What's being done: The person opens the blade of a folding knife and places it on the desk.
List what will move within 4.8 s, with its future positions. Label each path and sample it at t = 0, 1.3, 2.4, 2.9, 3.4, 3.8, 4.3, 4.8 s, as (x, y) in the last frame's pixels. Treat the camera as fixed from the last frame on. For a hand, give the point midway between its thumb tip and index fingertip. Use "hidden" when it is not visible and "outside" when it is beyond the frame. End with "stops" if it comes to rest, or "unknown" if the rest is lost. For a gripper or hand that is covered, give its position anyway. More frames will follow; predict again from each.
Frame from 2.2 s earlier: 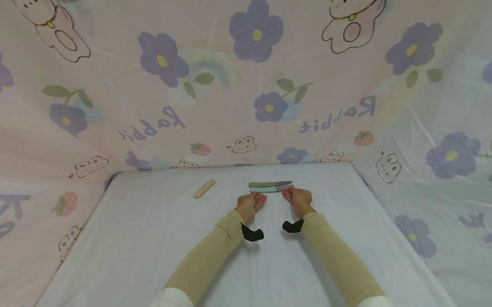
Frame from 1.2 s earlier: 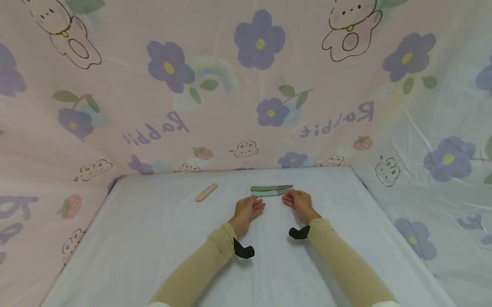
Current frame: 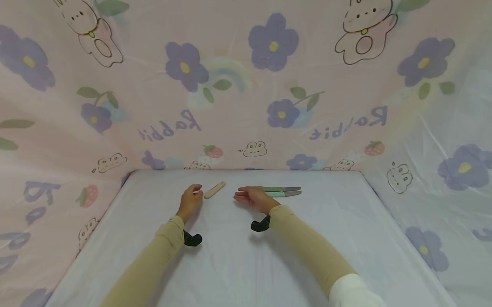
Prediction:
pale pink folding knife: (215, 190) (219, 191) (234, 189) (250, 195) (257, 205) (258, 211) (258, 216) (260, 215)
left hand: (203, 189) (219, 193) (233, 194) (248, 201) (256, 209) (256, 216) stops
right hand: (242, 190) (229, 192) (239, 191) (253, 197) (259, 209) (258, 219) (259, 224) (264, 224)

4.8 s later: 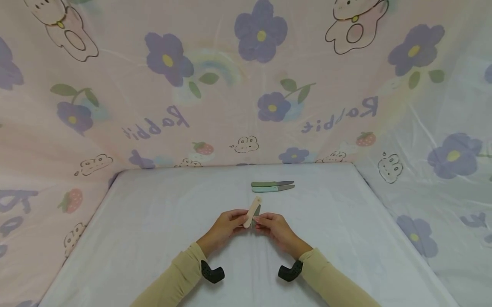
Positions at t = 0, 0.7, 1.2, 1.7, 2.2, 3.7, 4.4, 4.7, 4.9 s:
pale pink folding knife: (253, 212) (254, 211) (254, 212) (255, 211) (254, 212) (255, 227) (258, 241) (257, 248) (258, 246)
left hand: (251, 216) (252, 216) (252, 216) (250, 218) (246, 218) (243, 232) (243, 244) stops
right hand: (257, 221) (255, 219) (258, 222) (264, 224) (271, 224) (282, 234) (285, 243) stops

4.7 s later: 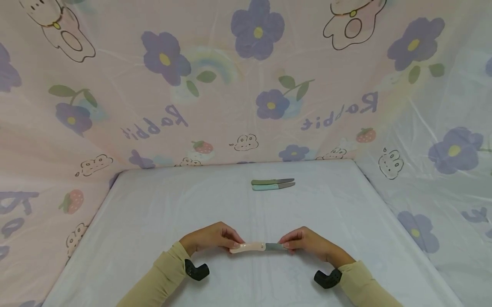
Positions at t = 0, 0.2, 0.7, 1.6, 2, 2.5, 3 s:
pale pink folding knife: (258, 246) (258, 244) (263, 231) (277, 201) (278, 194) stops
left hand: (242, 248) (243, 246) (248, 233) (261, 200) (260, 195) stops
right hand: (285, 246) (285, 243) (293, 230) (305, 200) (307, 194) (302, 190) (300, 192)

